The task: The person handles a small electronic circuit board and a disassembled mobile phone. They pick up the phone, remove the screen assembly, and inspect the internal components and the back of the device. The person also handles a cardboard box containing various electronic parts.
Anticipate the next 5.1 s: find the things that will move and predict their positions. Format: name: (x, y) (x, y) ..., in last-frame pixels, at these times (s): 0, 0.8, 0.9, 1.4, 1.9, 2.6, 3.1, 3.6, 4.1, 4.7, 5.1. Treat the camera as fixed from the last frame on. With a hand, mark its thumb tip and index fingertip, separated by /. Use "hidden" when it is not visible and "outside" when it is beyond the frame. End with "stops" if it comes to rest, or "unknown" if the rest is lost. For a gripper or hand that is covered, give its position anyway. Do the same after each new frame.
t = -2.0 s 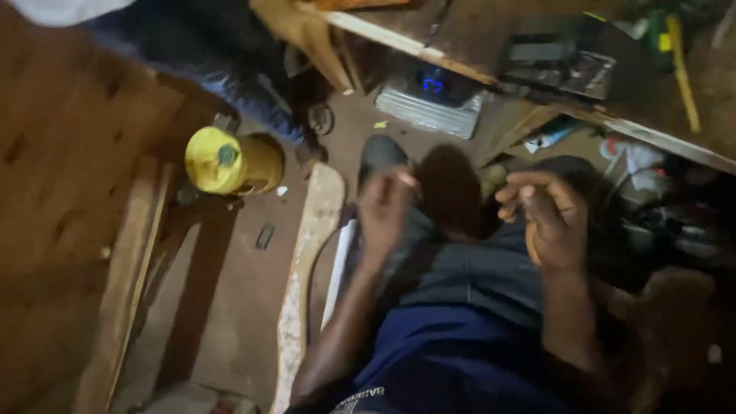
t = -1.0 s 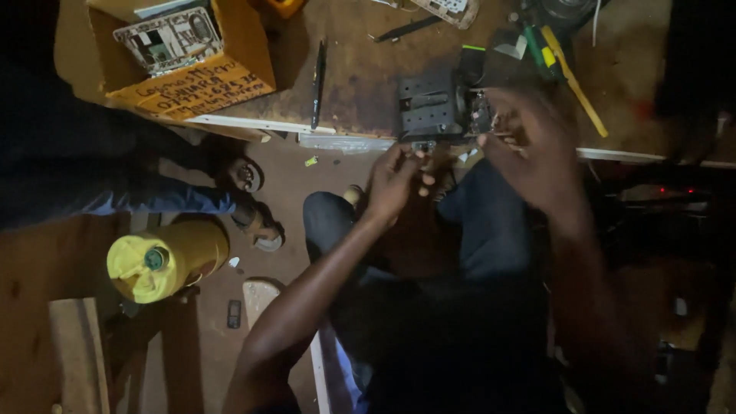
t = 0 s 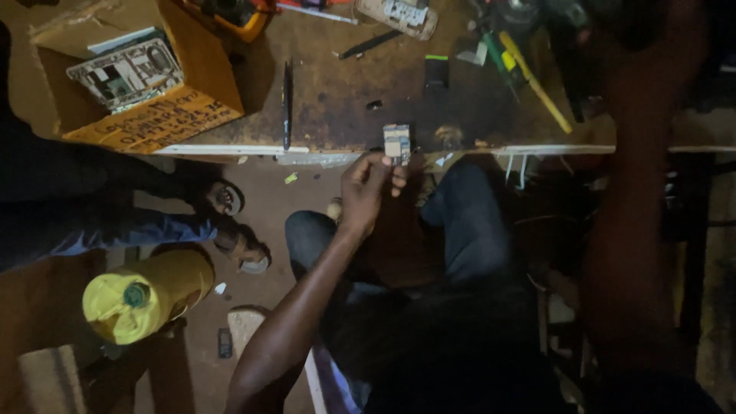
small phone circuit board: (397, 143) (376, 136) (357, 129) (343, 119) (337, 118) (342, 120) (352, 124) (354, 124) (351, 128) (356, 129) (371, 127)
dark grey metal board holder: (627, 25) (586, 88) (586, 88) hidden hidden hidden hidden hidden hidden hidden hidden
left hand: (386, 158)/(396, 168) (361, 152)/(369, 151) (344, 148)/(353, 148) (327, 140)/(337, 138) (326, 140)/(335, 136) (328, 141)/(338, 135) (335, 143)/(344, 137) (339, 141)/(344, 135) (360, 149)/(344, 141) (348, 145)/(327, 119) (355, 148)/(348, 132)
right hand: (578, 36)/outside (397, 135)/(395, 112) (383, 117)/(374, 100) (367, 119)/(363, 118) (370, 113)/(361, 114) (361, 124)/(355, 111) (359, 129)/(364, 130) (362, 126)/(366, 124) (357, 130)/(357, 128) (364, 127)/(371, 129) (385, 119)/(394, 111)

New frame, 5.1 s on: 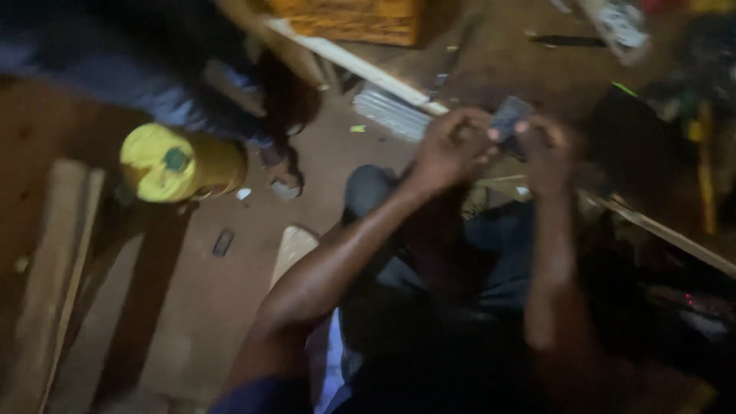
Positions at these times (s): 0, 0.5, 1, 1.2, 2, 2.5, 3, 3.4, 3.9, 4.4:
small phone circuit board: (509, 122) (288, 160) (145, 223) (174, 222) hidden hidden hidden hidden hidden hidden
long black tweezers: (451, 63) (451, 63) (451, 63) (451, 63) (451, 63) (451, 63) (451, 63) (451, 63) outside hidden
orange cardboard box of parts: (345, 16) (345, 16) (345, 16) (345, 16) (345, 16) (345, 16) (345, 16) (345, 16) (345, 16) outside
left hand: (491, 134)/(492, 116) (293, 174)/(290, 160) (147, 227)/(156, 224) (177, 226)/(181, 228) (194, 200)/(198, 198) (217, 199)/(225, 193) (189, 175)/(202, 167) outside outside outside
right hand: (521, 121)/(531, 118) (292, 160)/(301, 162) (147, 238)/(146, 233) (114, 245)/(130, 241) (227, 301)/(217, 288) (128, 244)/(133, 233) (284, 129)/(281, 120) (520, 125)/(531, 115) (475, 22)/outside (504, 17)/outside

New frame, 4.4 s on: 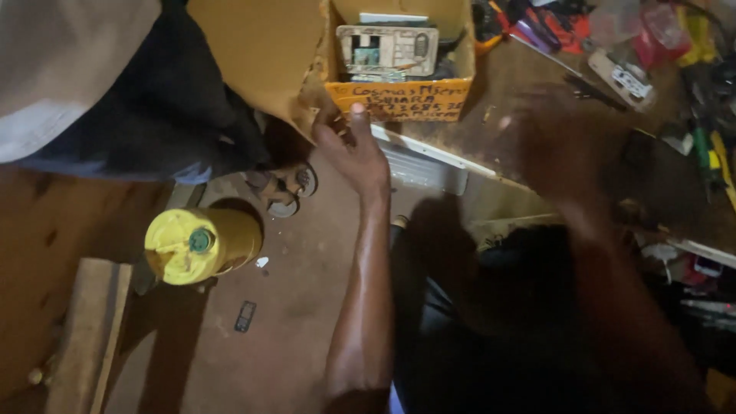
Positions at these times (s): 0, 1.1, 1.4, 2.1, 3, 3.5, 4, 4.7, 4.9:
orange cardboard box of parts: (398, 60) (536, 97) (542, 119) (535, 116) (538, 123) (541, 120) (538, 114) stops
beige phone housing: (386, 51) (386, 51) (386, 51) (537, 109) (579, 100) (647, 85) (525, 117) (415, 68) (408, 63)
left hand: (353, 107)/(332, 102) (470, 161)/(443, 96) (476, 152)/(464, 118) (502, 164)/(483, 148) (486, 170)/(470, 175) (483, 162)/(477, 157) (456, 152)/(454, 124) (393, 102)/(407, 117) (393, 101)/(401, 115)
right hand: (511, 137)/(506, 123) (561, 177)/(566, 156) (566, 178)/(573, 178) (523, 126)/(522, 106) (548, 129)/(566, 113) (585, 116)/(598, 89) (497, 137)/(506, 108) (498, 124)/(500, 108) (495, 129)/(496, 111)

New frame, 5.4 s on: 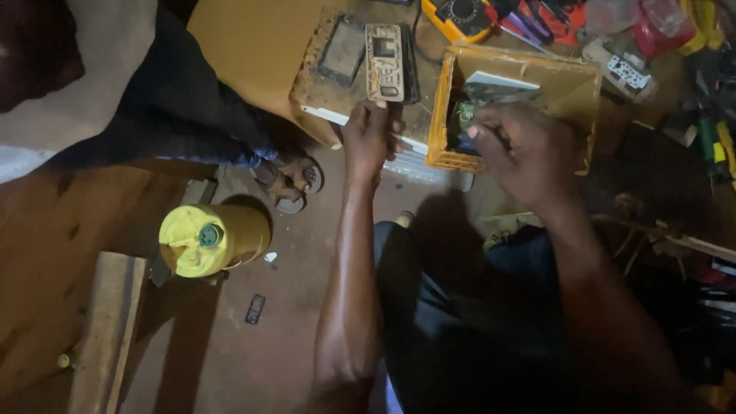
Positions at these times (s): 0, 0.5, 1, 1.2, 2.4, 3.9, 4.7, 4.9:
orange cardboard box of parts: (515, 109) (515, 109) (515, 109) (515, 109) (515, 129) (513, 123) (510, 129) (510, 131)
left hand: (381, 99)/(390, 110) (378, 105)/(379, 114) (389, 108)/(388, 85) (396, 109)/(396, 84) (451, 173)/(448, 158) (458, 177)/(447, 161) (455, 175)/(442, 178) (457, 174)/(441, 176)
right hand: (473, 127)/(476, 111) (475, 126)/(478, 110) (479, 131)/(482, 114) (481, 130)/(483, 116) (629, 142)/(631, 146) (596, 152)/(566, 153) (566, 164)/(550, 155) (543, 151)/(540, 137)

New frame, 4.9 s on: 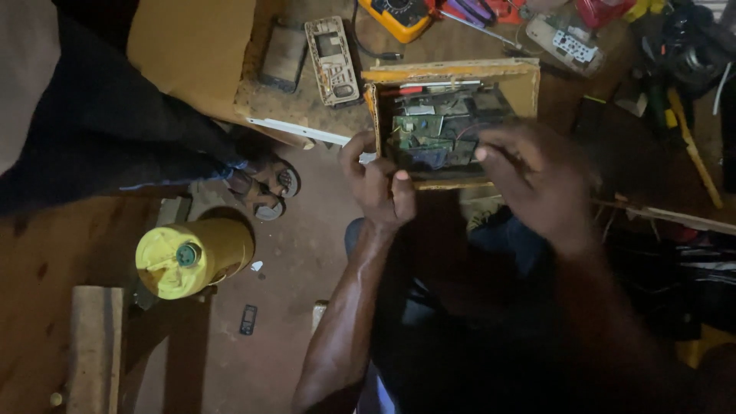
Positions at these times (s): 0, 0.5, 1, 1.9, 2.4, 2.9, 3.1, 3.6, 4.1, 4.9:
thin white part with wire: hidden hidden hidden hidden (490, 83) (498, 89) (512, 95) (480, 101) (452, 107) hidden
left hand: (405, 175)/(393, 177) (401, 171)/(393, 166) (407, 170)/(397, 158) (417, 164)/(406, 146) (408, 168)/(402, 150) (403, 173)/(403, 159) (403, 173)/(401, 160) (405, 174)/(404, 158) (402, 176)/(402, 158) (411, 180)/(402, 163)
right hand: (483, 144)/(480, 130) (456, 118)/(462, 122) (444, 112)/(442, 100) (469, 90)/(471, 90) (511, 70)/(505, 66) (521, 83)/(520, 78) (536, 88)/(534, 85) (544, 132)/(552, 118) (525, 120)/(504, 123) (439, 125)/(431, 117)

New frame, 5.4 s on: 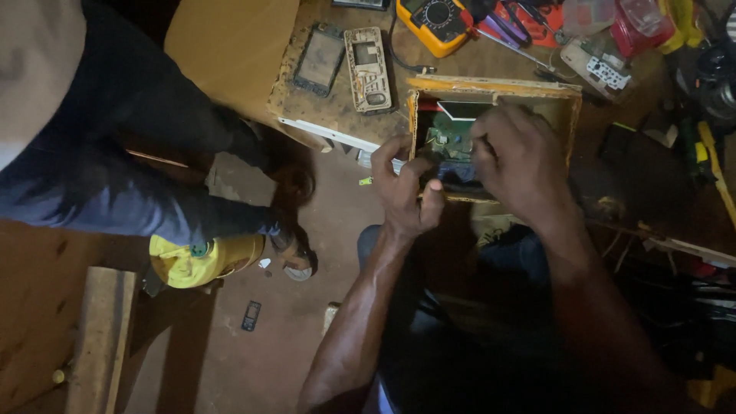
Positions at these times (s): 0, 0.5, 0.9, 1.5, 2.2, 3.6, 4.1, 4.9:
orange cardboard box of parts: (492, 140) (492, 140) (492, 139) (496, 126) (494, 117) (468, 90) (464, 141) (464, 141)
phone screen on green board: (467, 113) (468, 114) (460, 117) (523, 103) (441, 162) (361, 156) (475, 355) outside
left hand: (436, 183)/(429, 168) (437, 185)/(428, 170) (435, 185)/(429, 168) (443, 169)/(423, 130) (424, 181)/(410, 149) (398, 158)/(367, 151) (474, 354)/(451, 292) outside/(500, 388)
right hand: (474, 140)/(471, 132) (476, 141)/(477, 126) (472, 131)/(475, 110) (568, 101)/(564, 102) (474, 172)/(469, 168) (456, 147)/(456, 136) (498, 354)/(461, 227) outside/(540, 309)

